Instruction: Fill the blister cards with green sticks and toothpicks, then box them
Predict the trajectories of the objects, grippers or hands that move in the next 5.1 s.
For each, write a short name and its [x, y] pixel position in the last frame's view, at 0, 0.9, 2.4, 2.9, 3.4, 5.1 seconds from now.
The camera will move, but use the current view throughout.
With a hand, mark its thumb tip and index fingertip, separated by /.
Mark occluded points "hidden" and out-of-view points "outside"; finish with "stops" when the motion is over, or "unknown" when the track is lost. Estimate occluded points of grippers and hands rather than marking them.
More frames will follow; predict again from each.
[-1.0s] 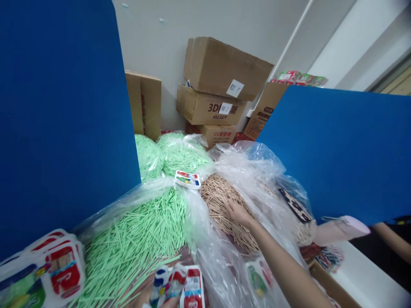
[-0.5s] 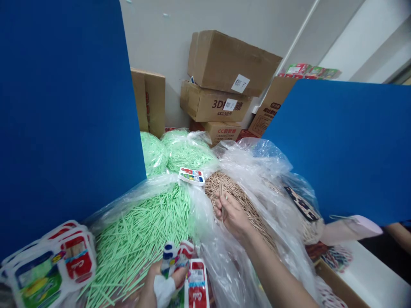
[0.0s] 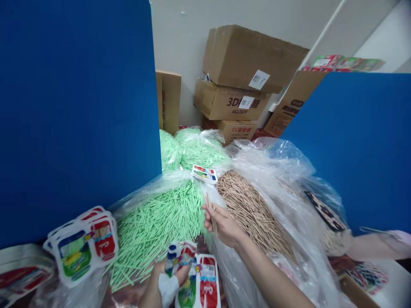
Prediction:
twin-bottle printed pouch: [179, 261] [174, 253] [149, 233] [162, 257] [160, 264] hidden
bunch of brown sticks: [211, 215] [203, 223] [189, 262] hidden hidden hidden
left hand: [189, 263]/[184, 270] [183, 257]/[181, 258] [154, 224]/[155, 217] [166, 250]/[170, 237] [169, 261]/[170, 258] unknown
right hand: [207, 206]/[204, 210] [201, 211]/[196, 216] [174, 234]/[172, 242] [168, 228]/[168, 235] [169, 249]/[170, 262] unknown

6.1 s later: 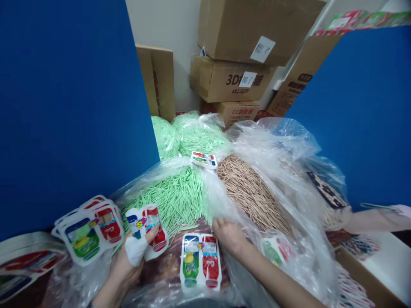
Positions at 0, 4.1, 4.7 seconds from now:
twin-bottle printed pouch: [146, 232] hidden [211, 216]
bunch of brown sticks: hidden [254, 211] [255, 202]
right hand: [219, 229]/[217, 229] [244, 199]/[243, 206] [254, 187]/[249, 191]

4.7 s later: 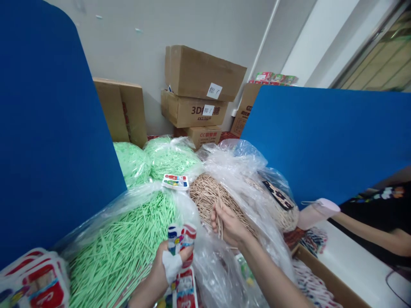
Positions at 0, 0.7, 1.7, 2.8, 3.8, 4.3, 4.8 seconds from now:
twin-bottle printed pouch: [180, 245] [168, 261] [169, 255] [156, 255] [158, 294] [155, 292] [157, 286]
bunch of brown sticks: [219, 219] [189, 230] [177, 236] hidden hidden hidden hidden
left hand: [192, 245]/[188, 251] [176, 262]/[173, 268] [173, 258]/[166, 271] [159, 257]/[157, 261] outside [155, 306]/outside [154, 299]/outside
right hand: [216, 205]/[214, 209] [184, 229]/[180, 230] [183, 220]/[183, 212] [174, 244]/[168, 225] [156, 230]/[150, 230] [151, 231]/[147, 229] [146, 211]/[145, 215]

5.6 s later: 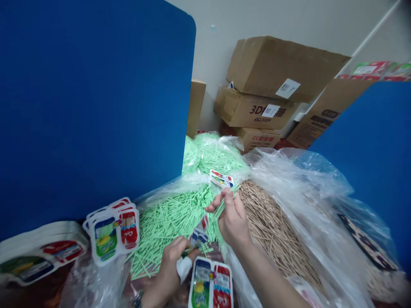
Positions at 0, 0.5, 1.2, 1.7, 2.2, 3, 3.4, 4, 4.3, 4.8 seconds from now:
twin-bottle printed pouch: [196, 239] [197, 239] [194, 237] [195, 237] [194, 236] [195, 240] [195, 238] [158, 257] [118, 240] [119, 238]
bunch of green sticks: [220, 208] [221, 221] [214, 221] [208, 224] hidden hidden hidden hidden hidden hidden
left hand: [197, 249]/[190, 262] [195, 248]/[194, 257] [190, 250]/[194, 255] [188, 250]/[193, 254] [195, 244]/[192, 252] [196, 246]/[189, 240] [189, 245]/[185, 226] [153, 257]/[150, 256] [114, 235]/[101, 223] [128, 232]/[118, 217]
right hand: [228, 193]/[221, 195] [219, 219]/[211, 220] [218, 215]/[207, 219] [216, 212]/[204, 217] [204, 241]/[198, 217] [201, 233]/[201, 232] [203, 232]/[203, 232] [189, 248]/[188, 231] [202, 251]/[200, 247] [218, 263]/[214, 256]

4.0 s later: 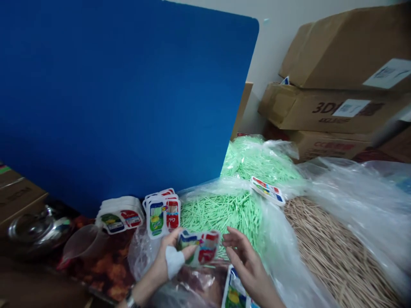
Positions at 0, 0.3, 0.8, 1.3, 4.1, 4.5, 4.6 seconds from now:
twin-bottle printed pouch: [198, 246] [165, 220] stops
twin-bottle printed pouch: [241, 293] [241, 293] [241, 293] [263, 291] hidden [275, 268] [283, 267]
bunch of brown sticks: hidden hidden hidden hidden [351, 265] [370, 261] [383, 262]
left hand: [195, 244]/[192, 242] [164, 215]/[156, 203] [174, 216]/[169, 201] [250, 300]/[239, 250] unknown
right hand: [230, 249]/[228, 232] [241, 259]/[239, 254] [259, 280]/[253, 269] [275, 270]/[265, 267] [345, 254]/[335, 250] [376, 251]/[357, 249] [382, 253]/[360, 247]

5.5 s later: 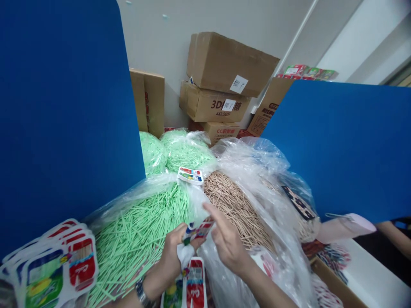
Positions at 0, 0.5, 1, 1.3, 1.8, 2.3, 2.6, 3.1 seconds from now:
twin-bottle printed pouch: [196, 234] [184, 260] [176, 276] [179, 279] [176, 276] [173, 274] [172, 274] [162, 247]
bunch of green sticks: hidden hidden hidden hidden hidden [170, 212] [169, 207] [177, 197]
left hand: [202, 239]/[199, 244] [185, 262]/[175, 274] [171, 294]/[161, 303] [173, 301]/outside [170, 295]/[163, 303] [172, 287]/[160, 297] [169, 286]/[160, 295] [162, 251]/[160, 260]
right hand: [212, 230]/[207, 207] [188, 262]/[194, 255] [177, 235]/[172, 233] [166, 223]/[162, 221] [164, 221]/[160, 222] [162, 205]/[162, 211] [168, 197]/[167, 204] [176, 199]/[170, 204]

